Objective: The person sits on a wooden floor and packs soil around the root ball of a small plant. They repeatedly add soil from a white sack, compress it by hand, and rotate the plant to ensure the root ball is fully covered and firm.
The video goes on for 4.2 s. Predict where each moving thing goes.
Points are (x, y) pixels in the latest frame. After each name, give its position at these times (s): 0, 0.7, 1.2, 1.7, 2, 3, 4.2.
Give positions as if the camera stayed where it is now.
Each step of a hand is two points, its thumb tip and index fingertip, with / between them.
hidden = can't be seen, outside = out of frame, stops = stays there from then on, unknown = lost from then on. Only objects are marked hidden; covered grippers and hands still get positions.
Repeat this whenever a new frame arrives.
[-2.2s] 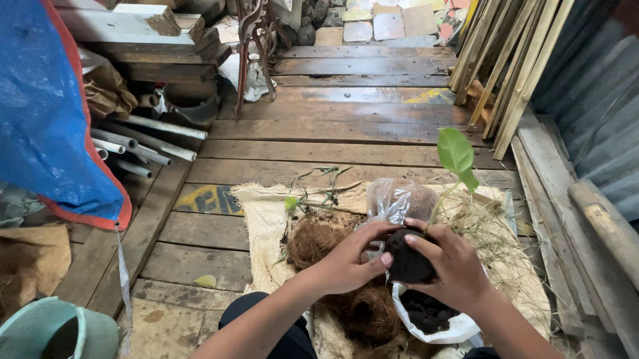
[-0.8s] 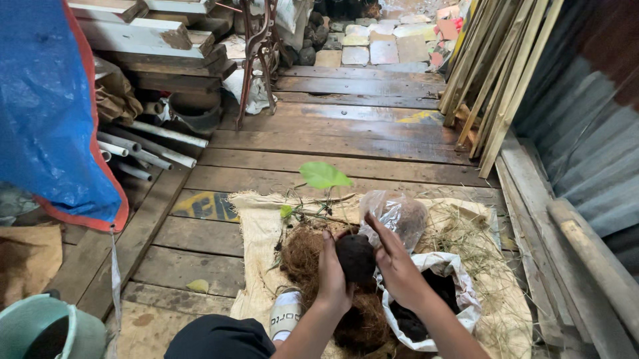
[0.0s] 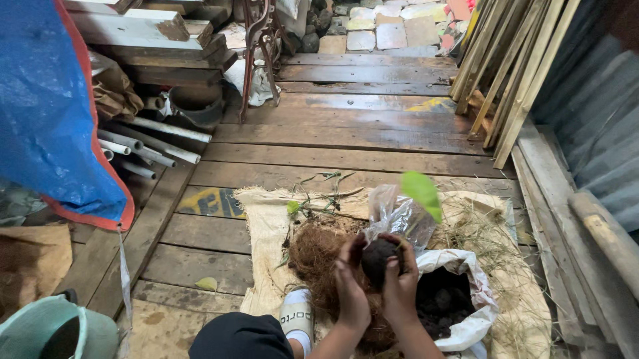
small green plant with dark soil root ball: (380, 261) (362, 275) (387, 256) (358, 256) (357, 256) (360, 270) (393, 263)
left hand: (335, 263)/(361, 238) (312, 256)/(341, 236) (346, 257)/(375, 235) (319, 245)/(349, 231) (310, 244)/(349, 231) (288, 237)/(305, 213) (406, 289)/(388, 235)
right hand: (394, 258)/(386, 238) (396, 265)/(374, 236) (416, 247)/(398, 234) (393, 266)/(387, 230) (407, 244)/(392, 220) (386, 259)/(363, 237) (441, 248)/(404, 220)

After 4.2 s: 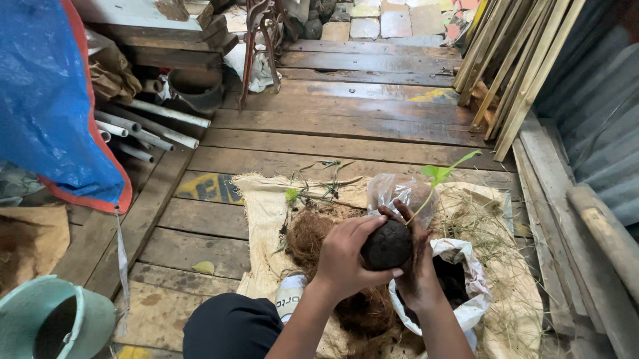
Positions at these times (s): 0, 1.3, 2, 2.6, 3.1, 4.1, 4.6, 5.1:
small green plant with dark soil root ball: (386, 245) (394, 254) (390, 246) (410, 255) (415, 243) stops
left hand: (398, 271)/(382, 218) (385, 250)/(388, 226) (367, 243)/(385, 218) (396, 279)/(386, 212) (397, 262)/(391, 237) (400, 266)/(398, 246) (399, 264)/(407, 247) (409, 272)/(403, 241)
right hand: (434, 231)/(399, 204) (439, 248)/(405, 223) (406, 244)/(404, 223) (442, 230)/(414, 223) (450, 230)/(427, 220) (452, 234)/(427, 222) (454, 233)/(429, 222) (445, 232)/(424, 223)

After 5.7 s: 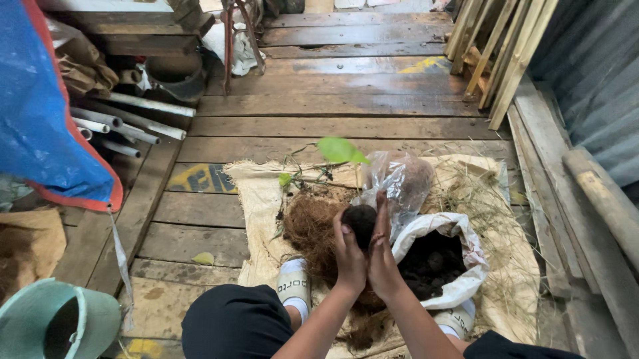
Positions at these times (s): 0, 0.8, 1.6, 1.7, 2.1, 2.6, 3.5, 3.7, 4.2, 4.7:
small green plant with dark soil root ball: (359, 225) (360, 236) (357, 227) (347, 230) (369, 243) (349, 242) (361, 232) (366, 235) (370, 235) (384, 252)
left hand: (343, 224)/(351, 207) (319, 223)/(344, 209) (334, 212)/(358, 210) (311, 213)/(349, 208) (317, 215)/(359, 197) (289, 218)/(303, 197) (338, 209)/(359, 213) (351, 209)/(365, 213) (358, 212)/(368, 212) (368, 224)/(372, 209)
right hand: (382, 239)/(385, 193) (368, 242)/(363, 200) (371, 228)/(370, 195) (366, 235)/(362, 197) (403, 212)/(386, 186) (332, 250)/(343, 225) (420, 236)/(393, 207) (418, 230)/(393, 205) (426, 220)/(407, 198) (435, 229)/(388, 202)

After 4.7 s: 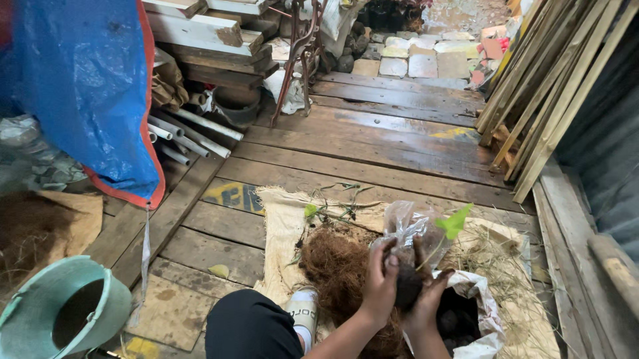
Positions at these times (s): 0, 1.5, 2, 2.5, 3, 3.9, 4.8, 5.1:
small green plant with dark soil root ball: (404, 285) (376, 277) (378, 269) (379, 264) (382, 274) (386, 276) (382, 267) (384, 270)
left hand: (395, 254)/(398, 244) (354, 254)/(379, 254) (358, 245)/(378, 246) (360, 243)/(375, 243) (364, 253)/(375, 253) (369, 254)/(378, 256) (361, 246)/(380, 245) (363, 246)/(381, 248)
right hand: (456, 271)/(414, 241) (423, 271)/(432, 256) (404, 315)/(415, 312) (430, 299)/(444, 294) (432, 309)/(443, 300) (434, 322)/(446, 304) (465, 305)/(455, 305) (459, 302)/(456, 305)

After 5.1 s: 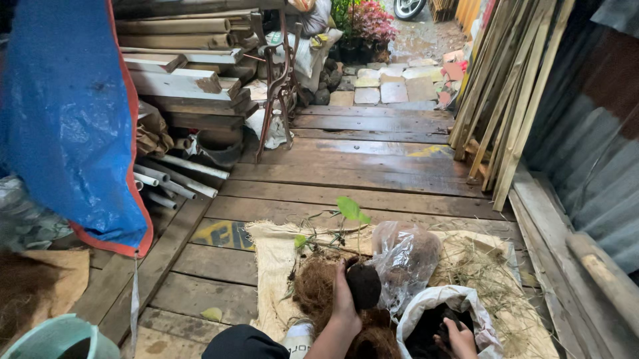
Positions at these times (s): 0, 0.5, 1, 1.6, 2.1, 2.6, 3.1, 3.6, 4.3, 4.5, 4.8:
right hand: (443, 309)/(441, 314) (441, 308)/(440, 312) (443, 303)/(446, 309) (443, 307)/(448, 316) (444, 304)/(446, 310) (459, 310)/(451, 318) (444, 315)/(444, 310) (442, 317)/(446, 313) (458, 311)/(450, 321) (455, 307)/(452, 318) (456, 302)/(450, 307)

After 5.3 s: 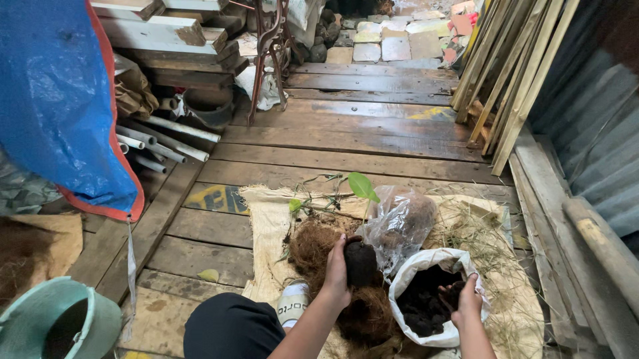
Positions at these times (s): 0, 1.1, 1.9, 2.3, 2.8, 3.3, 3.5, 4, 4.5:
small green plant with dark soil root ball: (360, 262) (363, 264) (365, 265) (364, 264) (365, 265) (363, 260) (358, 251) (360, 229) (356, 233)
handful of dark soil: hidden hidden hidden hidden hidden hidden hidden (434, 310) (437, 240)
left hand: (341, 238)/(360, 239) (344, 240)/(360, 242) (347, 241)/(362, 244) (346, 240)/(361, 243) (347, 241)/(361, 243) (344, 234)/(363, 237) (336, 225)/(360, 227) (339, 218)/(353, 213) (332, 216)/(360, 215)
right hand: (477, 270)/(455, 279) (475, 268)/(464, 272) (470, 270)/(454, 269) (454, 273)/(455, 275) (461, 269)/(458, 274) (451, 269)/(445, 279) (451, 275)/(449, 283) (423, 286)/(422, 292) (444, 234)/(439, 228)

